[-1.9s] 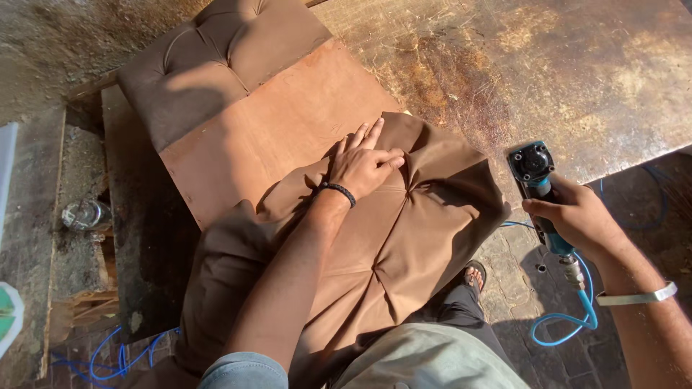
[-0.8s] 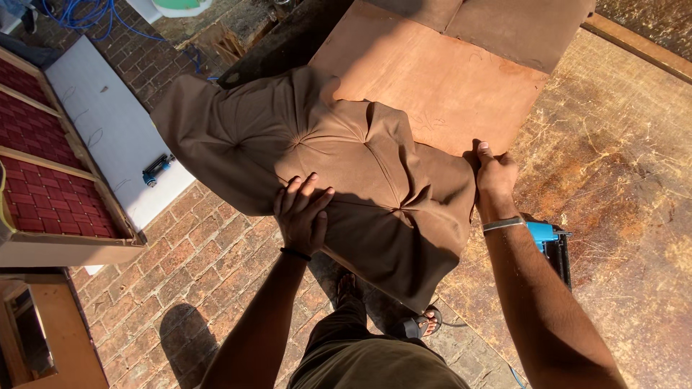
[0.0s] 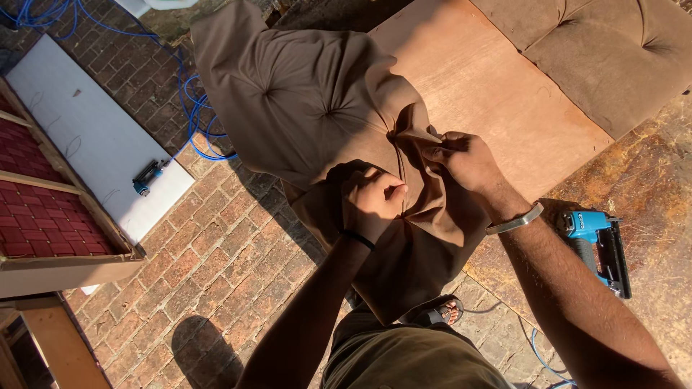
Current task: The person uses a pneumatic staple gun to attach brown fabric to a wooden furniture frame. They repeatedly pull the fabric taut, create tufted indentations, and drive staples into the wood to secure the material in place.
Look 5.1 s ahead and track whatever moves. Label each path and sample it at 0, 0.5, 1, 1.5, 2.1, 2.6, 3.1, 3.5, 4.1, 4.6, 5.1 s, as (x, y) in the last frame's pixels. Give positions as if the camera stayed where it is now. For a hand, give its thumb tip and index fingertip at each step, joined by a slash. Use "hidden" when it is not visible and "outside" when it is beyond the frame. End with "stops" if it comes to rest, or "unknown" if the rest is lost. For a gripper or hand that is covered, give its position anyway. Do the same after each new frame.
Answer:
loose brown tufted fabric: (351, 149) (355, 152) (355, 150) (359, 158) (368, 172) (385, 177) (381, 179) (378, 183) (373, 179) (380, 176) (381, 176)
left hand: (406, 186)/(399, 184) (388, 185)/(387, 182) (401, 173)/(403, 172) (410, 229)/(417, 220) (419, 239)/(426, 229) (423, 240)/(428, 235) (432, 266)/(442, 255) (431, 269)/(435, 265) (416, 266)/(434, 233) (444, 285)/(439, 232) (432, 261)/(439, 228)
right hand: (425, 153)/(432, 152) (453, 154)/(468, 147) (461, 163)/(474, 166) (500, 194)/(516, 197) (450, 265)/(443, 261) (454, 276)/(444, 280) (438, 284)/(447, 279) (462, 276)/(443, 274) (442, 282)/(443, 301) (432, 272)/(429, 282) (519, 266)/(521, 256)

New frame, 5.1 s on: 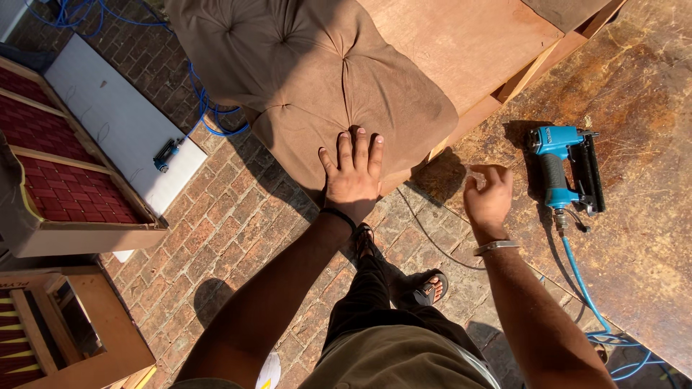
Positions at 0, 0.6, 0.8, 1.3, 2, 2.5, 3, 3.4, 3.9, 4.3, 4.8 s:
blue pneumatic staple gun: (564, 165) (469, 206) (420, 221) (403, 224) (501, 40) (492, 25) (492, 25) (492, 25) (492, 25) (494, 40) (483, 167)
loose brown tufted fabric: (316, 84) (327, 88) (326, 88) (327, 92) (313, 69) (303, 61) (311, 52) (316, 57) (320, 54) (318, 62) (330, 68)
left hand: (382, 175)/(378, 134) (384, 179)/(381, 137) (384, 176)/(382, 138) (378, 175)/(381, 141) (395, 104)/(374, 67) (397, 91)/(380, 54) (429, 103)/(411, 73) (442, 114)/(437, 67) (451, 125)/(441, 84) (446, 130)/(443, 83) (446, 137)/(455, 75)
right hand: (469, 172)/(471, 161) (469, 209)/(462, 203) (436, 220)/(415, 211) (410, 215)/(414, 229) (480, 75)/(500, 14) (394, 62)/(412, 64) (405, 54)/(415, 62) (461, 91)/(470, 88) (489, 65)/(517, 45) (483, 68)/(515, 28) (471, 180)/(474, 168)

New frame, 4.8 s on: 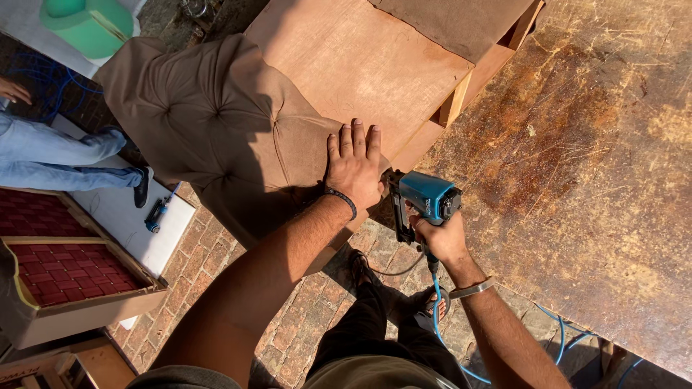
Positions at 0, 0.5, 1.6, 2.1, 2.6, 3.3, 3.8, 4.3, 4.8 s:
blue pneumatic staple gun: (423, 205) (419, 214) (388, 244) (375, 260) (382, 248) (371, 147) stops
loose brown tufted fabric: (247, 143) (247, 142) (251, 150) (249, 155) (235, 149) (233, 151) (235, 158) (273, 175) (259, 190)
left hand: (380, 183)/(372, 124) (375, 163)/(373, 127) (355, 201)/(353, 157) (341, 201)/(350, 156) (293, 240)/(295, 210) (172, 131)/(156, 107) (144, 86)/(132, 75) (130, 133)/(140, 132) (234, 215)/(243, 209)
right hand: (413, 220)/(415, 207) (410, 228)/(410, 209) (404, 222)/(397, 234) (383, 228)/(385, 251) (388, 240)/(383, 238) (265, 192)/(266, 163) (250, 259)/(245, 225) (317, 273)/(334, 261) (275, 254)/(287, 241)

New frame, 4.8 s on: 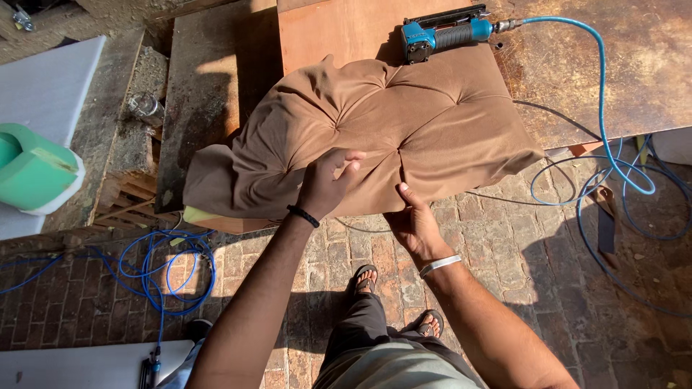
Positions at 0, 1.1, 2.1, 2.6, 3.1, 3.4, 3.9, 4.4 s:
blue pneumatic staple gun: (443, 35) (443, 35) (443, 35) (443, 35) (437, 28) (435, 31) (455, 132) (423, 225)
loose brown tufted fabric: (362, 135) (369, 144) (369, 138) (367, 135) (348, 135) (342, 133) (358, 130) (366, 138)
left hand: (356, 165)/(360, 156) (405, 195)/(415, 189) (414, 171)/(415, 131) (407, 190)/(416, 131) (395, 168)/(418, 123) (405, 185)/(415, 126) (405, 183)/(414, 128) (403, 191)/(414, 132)
right hand: (401, 184)/(396, 180) (411, 211)/(411, 204) (402, 196)/(408, 198) (400, 184)/(408, 191) (428, 47)/(433, 21) (419, 54)/(422, 3) (446, 160)/(462, 115) (413, 238)/(421, 236)

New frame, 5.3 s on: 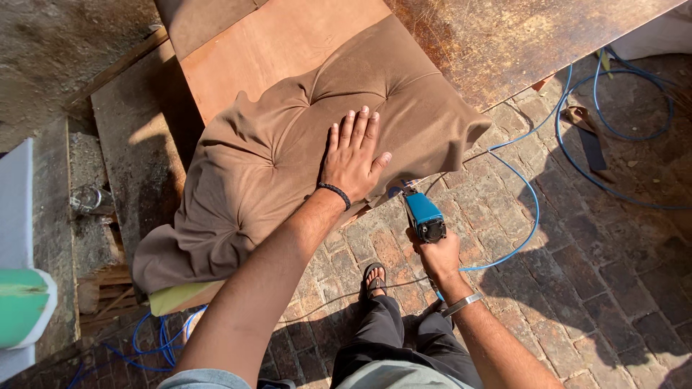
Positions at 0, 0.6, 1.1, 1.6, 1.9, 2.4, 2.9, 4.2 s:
blue pneumatic staple gun: (424, 216) (497, 177) (505, 108) (514, 111) (517, 141) (501, 87) (491, 90) (515, 107)
loose brown tufted fabric: (314, 151) (319, 153) (319, 145) (340, 130) (324, 133) (311, 119) (312, 116) (316, 106)
left hand: (388, 153)/(375, 110) (450, 128)/(450, 85) (444, 93)/(425, 60) (446, 100)/(422, 68) (447, 104)/(419, 73) (450, 121)/(405, 79) (435, 140)/(393, 88) (445, 111)/(403, 81)
right hand: (407, 228)/(415, 233) (490, 146)/(489, 147) (471, 110)/(486, 97) (482, 117)/(485, 107) (492, 143)/(495, 145) (493, 101)/(486, 101) (489, 106)/(483, 105) (498, 114)/(498, 120)

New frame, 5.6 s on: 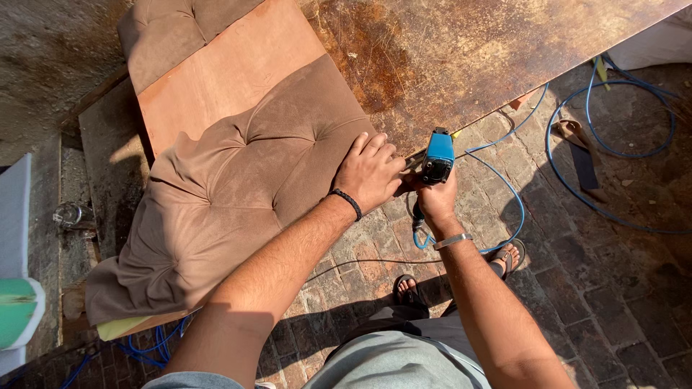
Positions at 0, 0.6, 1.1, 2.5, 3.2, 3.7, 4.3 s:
blue pneumatic staple gun: (436, 171) (439, 181) (432, 194) (434, 176) (440, 213) (419, 235) (394, 254)
loose brown tufted fabric: (243, 189) (242, 171) (247, 167) (247, 165) (243, 189) (239, 198) (242, 197)
left hand: (399, 181)/(395, 165) (385, 156)/(387, 131) (377, 164)/(383, 134) (374, 171)/(374, 131) (357, 180)/(349, 141) (340, 190)/(344, 153) (342, 209)/(349, 168)
right hand: (411, 168)/(426, 147) (426, 172)/(430, 179) (426, 183)/(415, 191) (425, 163)/(414, 180) (425, 220)/(423, 211) (400, 235)/(406, 241) (411, 243)/(385, 230)

